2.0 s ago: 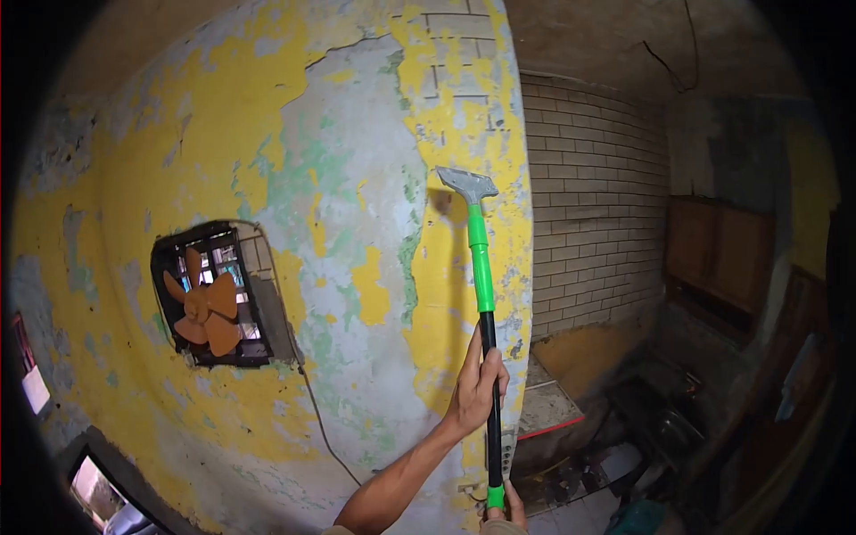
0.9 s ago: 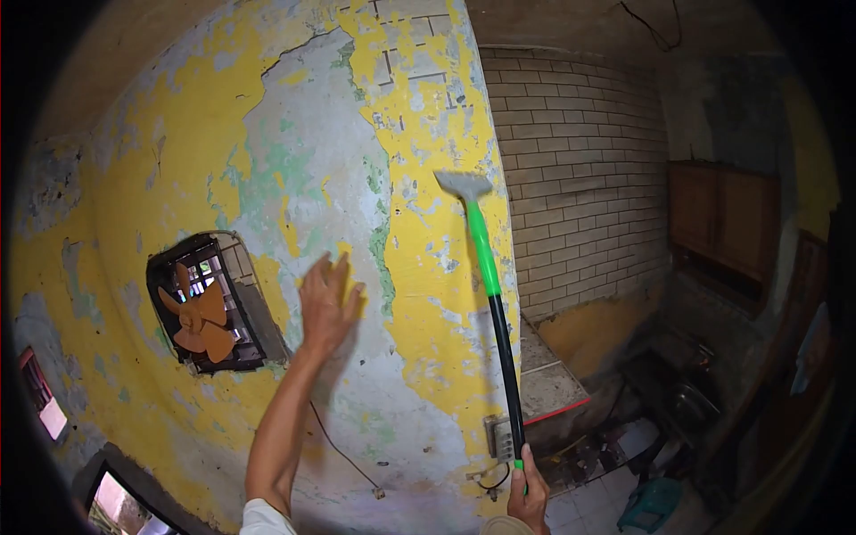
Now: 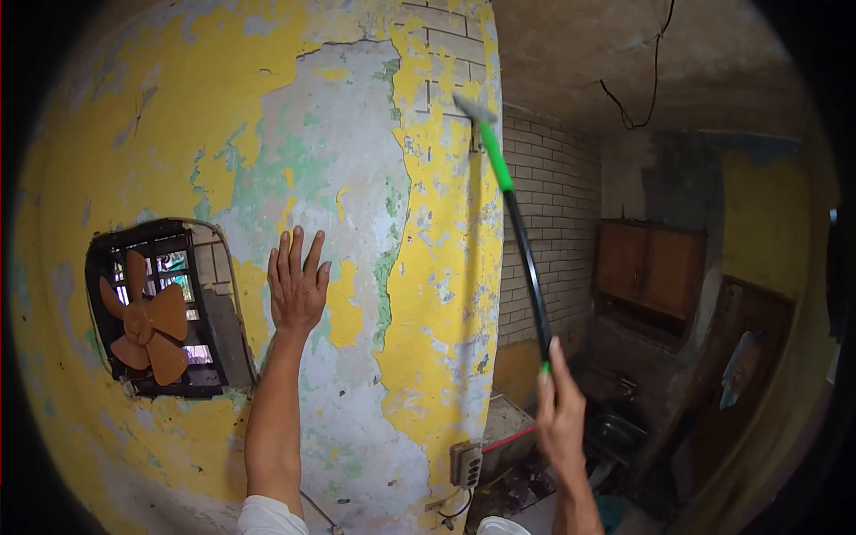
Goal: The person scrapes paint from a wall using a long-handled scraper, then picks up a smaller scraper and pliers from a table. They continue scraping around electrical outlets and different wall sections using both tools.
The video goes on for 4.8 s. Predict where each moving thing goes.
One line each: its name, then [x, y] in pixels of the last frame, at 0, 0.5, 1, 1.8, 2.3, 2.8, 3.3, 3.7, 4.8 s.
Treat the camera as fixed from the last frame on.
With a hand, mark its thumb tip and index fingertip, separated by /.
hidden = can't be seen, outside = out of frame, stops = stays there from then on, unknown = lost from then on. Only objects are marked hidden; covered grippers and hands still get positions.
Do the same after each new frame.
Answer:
green and black long-handled scraper: [516, 218] [492, 231] [485, 233] [479, 143] [509, 233] [502, 203] [480, 159] [478, 127] [463, 80]
right hand: [546, 376]/[559, 342] [544, 381]/[554, 344] [533, 396]/[547, 355] [539, 282]/[548, 252] [567, 397]/[578, 364] [556, 357]/[564, 324] [547, 305]/[561, 271] [550, 248]/[562, 213] [537, 187]/[546, 154]

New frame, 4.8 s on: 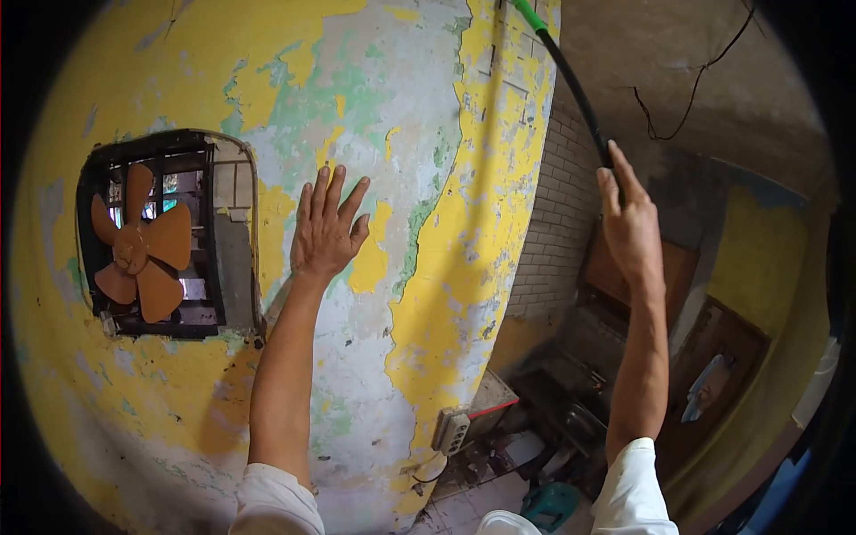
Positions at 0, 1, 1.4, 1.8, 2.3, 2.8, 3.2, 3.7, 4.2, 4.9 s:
green and black long-handled scraper: [560, 59] [576, 57] [577, 70] [559, 50] [547, 3] [544, 11] [546, 49] [555, 80] [544, 59] [542, 4]
right hand: [607, 172]/[615, 146] [628, 167]/[631, 148] [622, 178]/[627, 155] [615, 157]/[621, 136] [602, 80]/[606, 66] [610, 101]/[612, 78] [598, 185]/[609, 150] [600, 212]/[613, 171] [592, 186]/[605, 146] [594, 90]/[603, 69]

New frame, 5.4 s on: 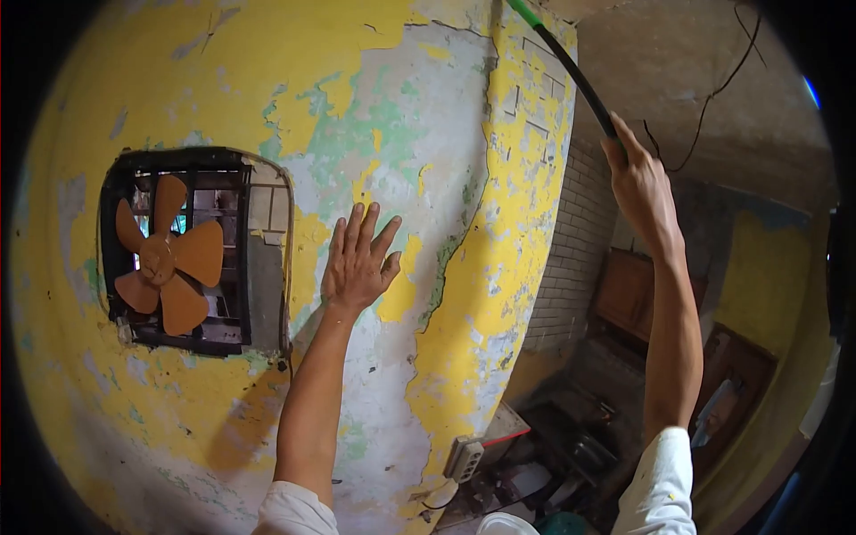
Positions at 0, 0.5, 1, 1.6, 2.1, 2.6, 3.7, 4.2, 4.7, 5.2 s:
green and black long-handled scraper: [559, 52] [563, 57] [566, 57] [568, 51] [578, 116] [600, 257] [634, 216] [635, 201] stops
right hand: [612, 138]/[618, 118] [613, 136]/[621, 118] [618, 142]/[624, 123] [612, 130]/[618, 117] [621, 242]/[625, 215] [602, 397]/[609, 375] [651, 331]/[653, 311] [653, 320]/[654, 299] stops

